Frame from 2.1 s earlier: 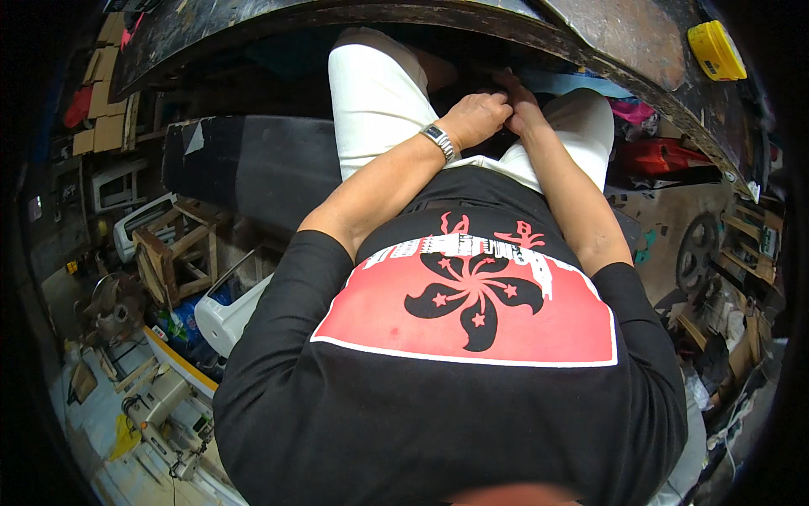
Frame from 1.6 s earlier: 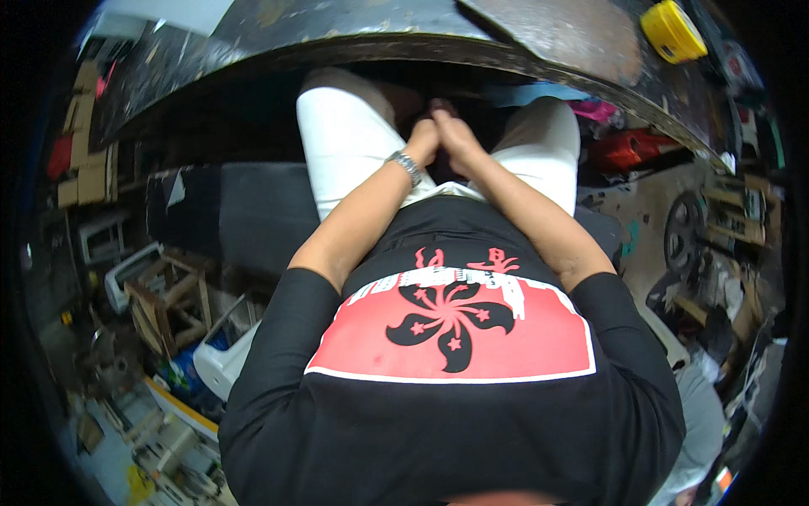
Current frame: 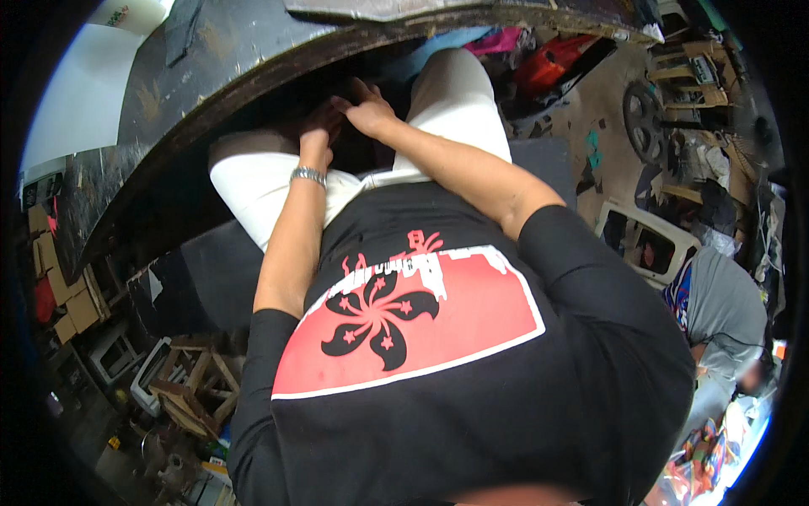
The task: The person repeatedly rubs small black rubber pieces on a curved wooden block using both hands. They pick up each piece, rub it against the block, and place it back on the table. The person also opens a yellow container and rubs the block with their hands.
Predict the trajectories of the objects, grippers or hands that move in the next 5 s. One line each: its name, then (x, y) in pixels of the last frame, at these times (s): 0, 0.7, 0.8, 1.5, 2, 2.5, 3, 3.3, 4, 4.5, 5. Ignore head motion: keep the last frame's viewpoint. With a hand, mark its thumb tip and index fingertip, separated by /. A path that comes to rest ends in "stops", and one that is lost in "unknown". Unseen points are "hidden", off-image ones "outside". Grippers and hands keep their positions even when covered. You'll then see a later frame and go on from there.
left hand: (328, 107)/(336, 108) (331, 72)/(389, 62) (329, 72)/(426, 58) (374, 82)/(445, 68) (344, 74)/(416, 49) (405, 110)/(470, 80) (445, 129)/(449, 76) (444, 133)/(447, 113) (474, 159)/(473, 150) (454, 150)/(456, 136) (465, 145)/(466, 136)
right hand: (327, 106)/(349, 77) (376, 61)/(383, 69) (375, 67)/(384, 73) (363, 89)/(369, 88) (366, 89)/(370, 85) (367, 82)/(369, 76) (366, 85)/(366, 77) (365, 89)/(364, 79) (367, 88)/(363, 75) (420, 140)/(407, 109) (361, 80)/(361, 78)

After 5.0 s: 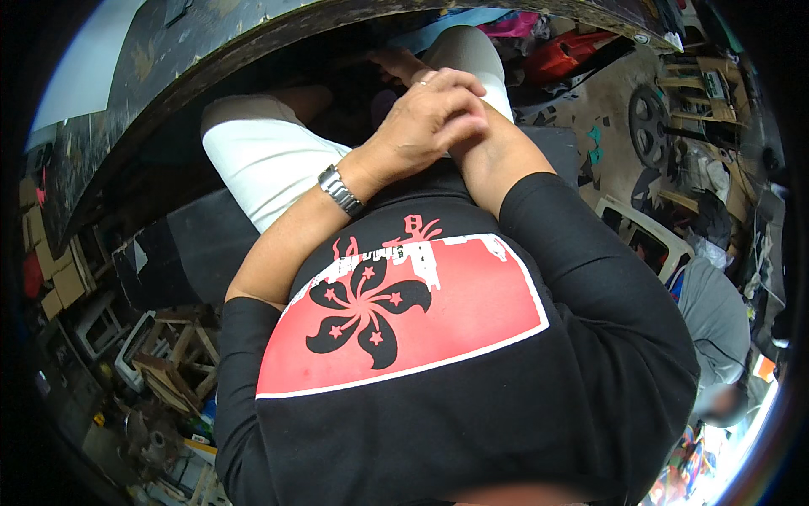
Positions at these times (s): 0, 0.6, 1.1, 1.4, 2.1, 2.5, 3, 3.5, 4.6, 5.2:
left hand: (477, 124)/(479, 116) (344, 84)/(359, 81) (345, 90)/(357, 91) (329, 90)/(340, 92) (372, 59)/(386, 70) (350, 63)/(350, 66) (345, 47)/(349, 52) (363, 72)/(372, 75) (392, 61)/(402, 67) (329, 66)/(350, 71)
right hand: (368, 50)/(368, 49) (333, 52)/(329, 75) (329, 68)/(325, 92) (316, 88)/(319, 111) (390, 34)/(356, 57) (350, 61)/(334, 86) (353, 71)/(355, 53) (360, 112)/(355, 74) (404, 33)/(382, 53) (328, 66)/(319, 95)

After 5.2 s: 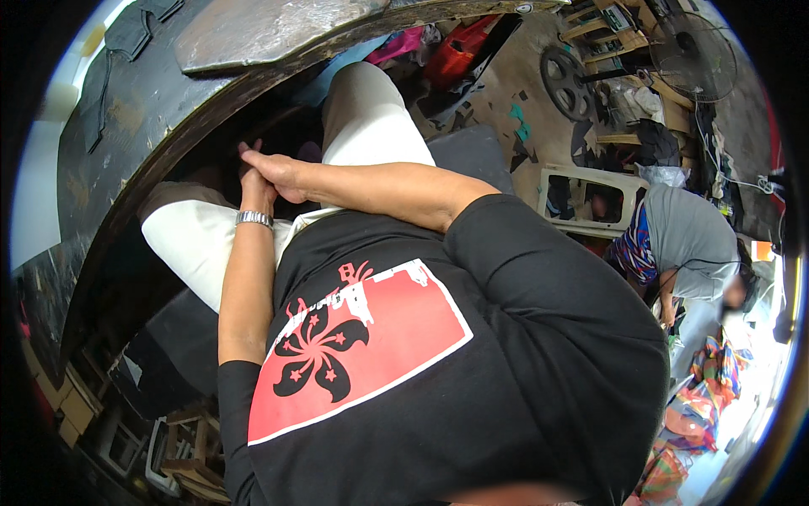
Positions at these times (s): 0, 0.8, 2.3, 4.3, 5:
left hand: (244, 142)/(265, 140) (288, 127)/(301, 126) (274, 141)/(276, 145) unknown
right hand: (240, 147)/(242, 174) (292, 101)/(276, 126) (277, 113)/(270, 115) unknown

